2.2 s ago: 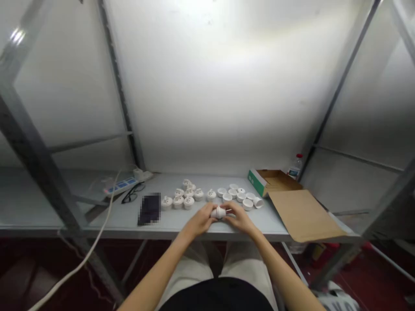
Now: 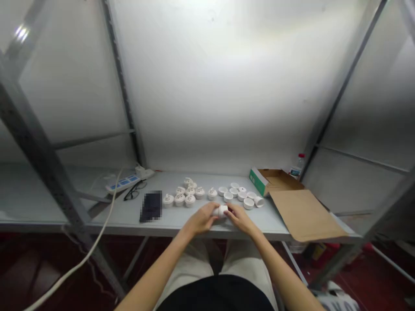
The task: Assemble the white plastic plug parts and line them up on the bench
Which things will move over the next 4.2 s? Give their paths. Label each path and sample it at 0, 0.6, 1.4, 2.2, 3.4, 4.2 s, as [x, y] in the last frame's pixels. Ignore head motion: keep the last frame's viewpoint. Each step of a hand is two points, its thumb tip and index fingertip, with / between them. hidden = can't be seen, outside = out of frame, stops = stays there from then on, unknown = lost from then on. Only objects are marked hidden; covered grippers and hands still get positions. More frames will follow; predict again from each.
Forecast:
white plastic socket base: [217, 212] [217, 211] [217, 211] [218, 212] [218, 201] [218, 201]
white plastic cap: [223, 211] [223, 210] [224, 210] [224, 211] [218, 195] [218, 195]
white plastic socket base: [190, 200] [190, 200] [190, 200] [190, 200] [205, 201] [214, 206]
white plastic cap: [228, 197] [228, 197] [228, 197] [228, 197] [228, 197] [228, 208]
left hand: [217, 217]/[222, 208] [217, 217]/[222, 209] [217, 217]/[222, 210] [216, 218]/[221, 212] [206, 206]/[211, 198] [215, 211]/[219, 201]
right hand: [223, 213]/[221, 209] [225, 210]/[224, 215] [224, 214]/[223, 209] [223, 216]/[222, 209] [225, 209]/[224, 195] [228, 210]/[226, 206]

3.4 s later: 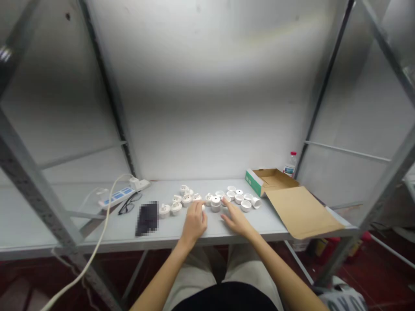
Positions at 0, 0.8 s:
white plastic socket base: [202, 207] [212, 212]
white plastic cap: [226, 200] [227, 213]
left hand: [204, 212]/[209, 205] [214, 217]/[217, 207]
right hand: [224, 214]/[221, 200] [227, 215]/[225, 211]

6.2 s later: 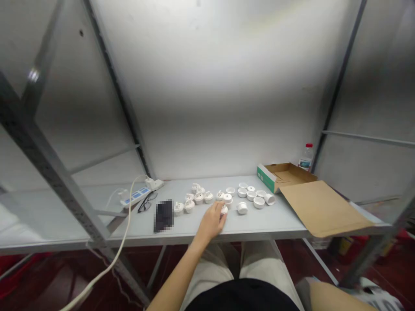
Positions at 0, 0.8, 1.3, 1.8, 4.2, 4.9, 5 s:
white plastic cap: [242, 208] [240, 207] [234, 207] [233, 212] [232, 213] [232, 208] [232, 205]

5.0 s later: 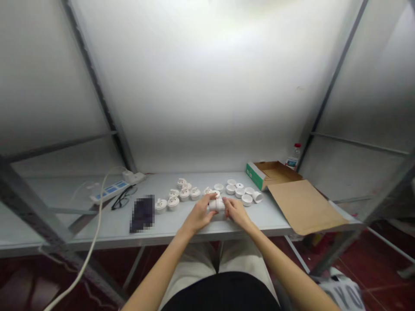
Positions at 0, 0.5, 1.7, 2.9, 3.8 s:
right hand: [222, 199]/[225, 212] [223, 201]/[220, 204] [221, 203]/[224, 210] [223, 205]/[222, 207] [221, 203]/[221, 198]

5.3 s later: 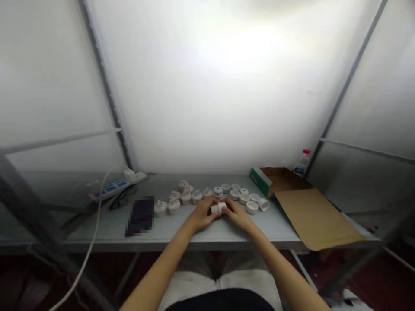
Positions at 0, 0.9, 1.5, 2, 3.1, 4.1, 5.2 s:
white plastic socket base: [215, 209] [226, 203] [224, 197] stops
white plastic cap: [222, 207] [227, 197] [224, 191] stops
white plastic socket base: [197, 197] hidden hidden [212, 205] [212, 202] [214, 205] [215, 206]
white plastic cap: [244, 199] hidden hidden [232, 200] [230, 200] [223, 204] [223, 204]
left hand: [221, 213]/[220, 206] [209, 202]/[212, 192] [203, 203]/[203, 191] [216, 208]/[217, 201] [215, 207]/[215, 195] [218, 211]/[221, 200] [219, 212]/[219, 201]
right hand: [222, 207]/[220, 205] [227, 202]/[228, 194] [232, 207]/[230, 192] [234, 207]/[231, 194] [225, 203]/[231, 192] [220, 208]/[220, 200] [221, 211]/[222, 203]

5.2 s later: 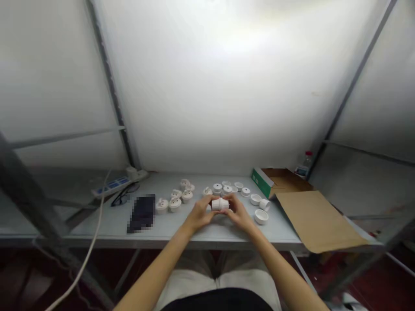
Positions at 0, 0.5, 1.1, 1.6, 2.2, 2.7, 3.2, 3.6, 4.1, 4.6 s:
right hand: [222, 211]/[223, 202] [224, 210]/[224, 201] [224, 207]/[223, 201] [226, 202]/[223, 201] [227, 202]/[224, 206] [224, 206]/[223, 201] [223, 207]/[222, 199] [224, 204]/[222, 198] [225, 203]/[223, 199] [229, 197]/[225, 209]

